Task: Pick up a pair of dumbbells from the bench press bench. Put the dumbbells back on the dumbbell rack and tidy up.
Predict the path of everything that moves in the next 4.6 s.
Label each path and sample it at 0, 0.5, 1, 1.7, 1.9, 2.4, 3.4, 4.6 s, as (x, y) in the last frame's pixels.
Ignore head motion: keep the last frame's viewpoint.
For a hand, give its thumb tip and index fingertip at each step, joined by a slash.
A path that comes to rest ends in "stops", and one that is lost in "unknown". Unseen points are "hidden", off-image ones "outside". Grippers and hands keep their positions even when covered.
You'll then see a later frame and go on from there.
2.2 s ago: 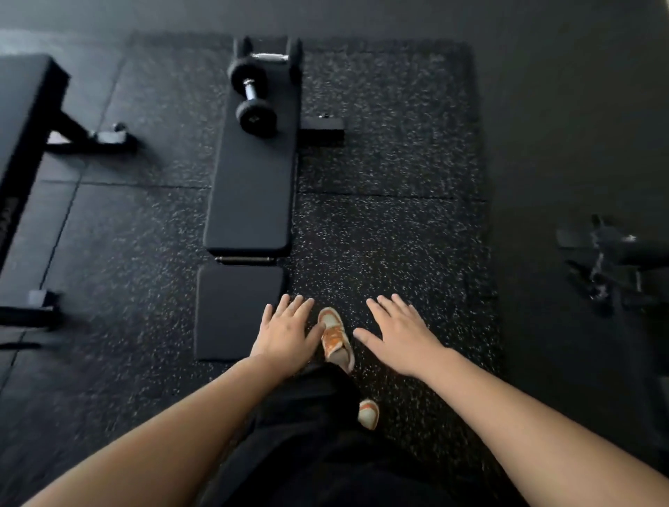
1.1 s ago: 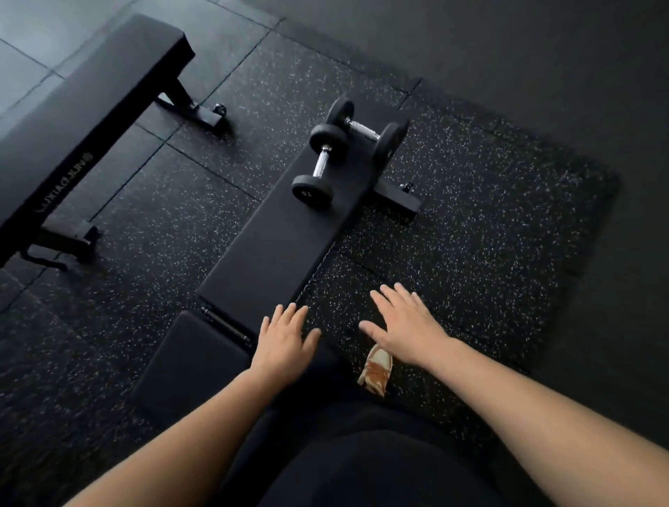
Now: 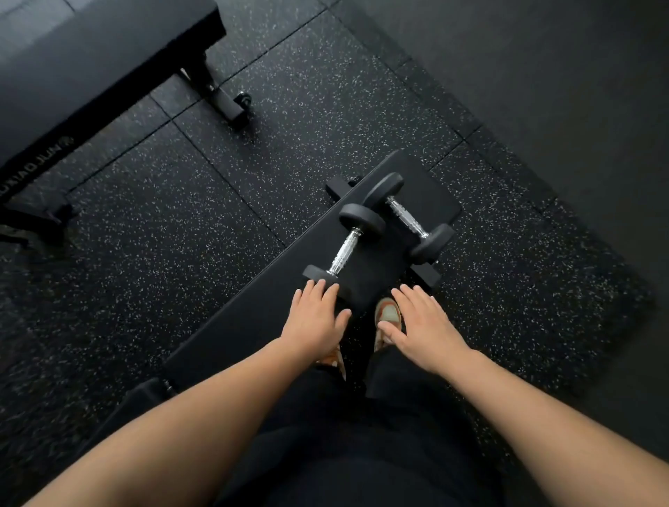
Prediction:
black dumbbell with chrome handle: (345, 251) (345, 251) (345, 251) (343, 254) (343, 255) (361, 267) (315, 460) outside
black dumbbell with chrome handle: (408, 217) (408, 217) (408, 217) (403, 223) (404, 222) (404, 220) (330, 345) outside
left hand: (347, 306)/(334, 280) (367, 253)/(348, 237) (370, 239)/(345, 232) (360, 241)/(350, 238) (359, 241)/(347, 237) (363, 250)/(349, 253) (296, 441)/(286, 442) outside
right hand: (382, 319)/(396, 284) (401, 246)/(410, 219) (399, 225)/(407, 210) (394, 223)/(395, 204) (395, 223)/(394, 204) (399, 220)/(393, 205) (318, 369)/(294, 348) outside

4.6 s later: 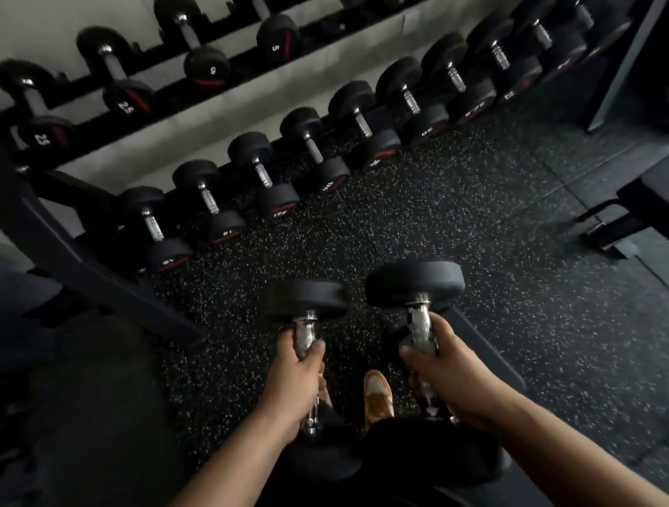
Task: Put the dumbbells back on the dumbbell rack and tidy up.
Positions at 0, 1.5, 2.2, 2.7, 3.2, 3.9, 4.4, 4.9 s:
black dumbbell with chrome handle: (307, 371) (344, 25) outside outside outside outside outside outside
black dumbbell with chrome handle: (425, 361) outside outside outside outside outside stops
left hand: (321, 342)/(317, 335) (349, 5)/(346, 8) outside outside outside outside outside outside
right hand: (403, 348)/(408, 316) outside outside outside outside outside outside outside

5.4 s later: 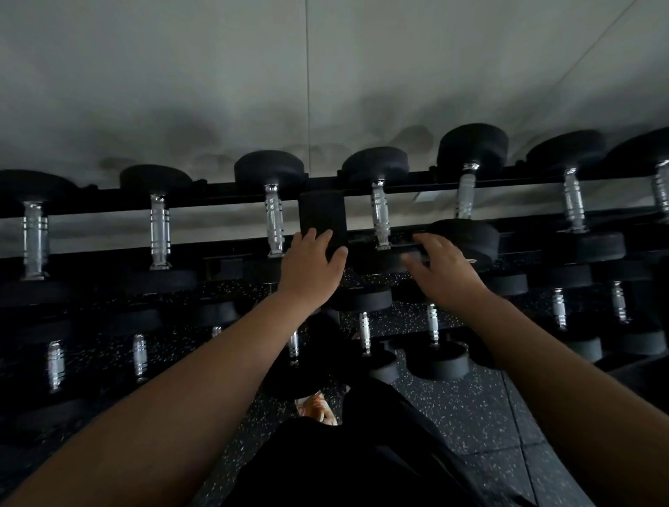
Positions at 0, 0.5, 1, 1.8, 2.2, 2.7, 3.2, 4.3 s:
thicker black dumbbell with chrome handle: (466, 194) (466, 194) (466, 194) (465, 197) (465, 198) (479, 201) stops
left hand: (342, 246)/(328, 229) (423, 254)/(413, 218) (427, 241)/(406, 216) (415, 216)/(383, 188) (418, 214)/(383, 190) (419, 214)/(390, 192) (418, 215)/(390, 197) (550, 250)/(525, 218)
right hand: (405, 257)/(413, 240) (458, 289)/(452, 253) (495, 237)/(472, 216) (446, 200)/(466, 190) (454, 202)/(467, 192) (471, 207)/(480, 196) (466, 207)/(476, 197) (594, 239)/(586, 211)

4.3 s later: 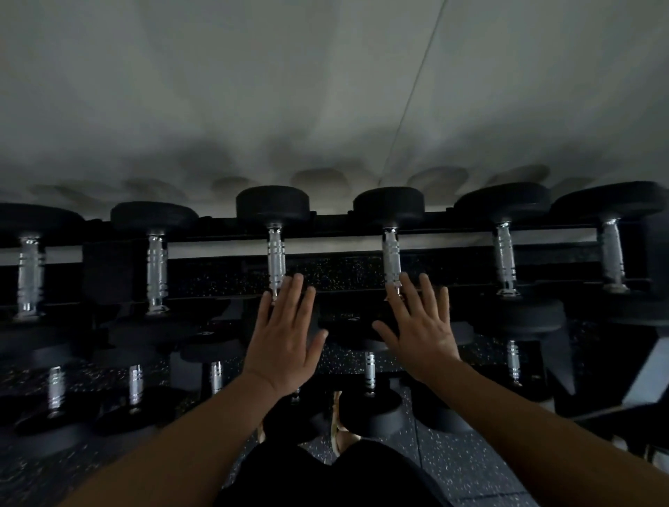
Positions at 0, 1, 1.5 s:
left hand: (322, 329)/(307, 287) (328, 333)/(292, 291) (315, 364)/(289, 312)
right hand: (375, 320)/(390, 281) (369, 311)/(386, 269) (349, 348)/(371, 299)

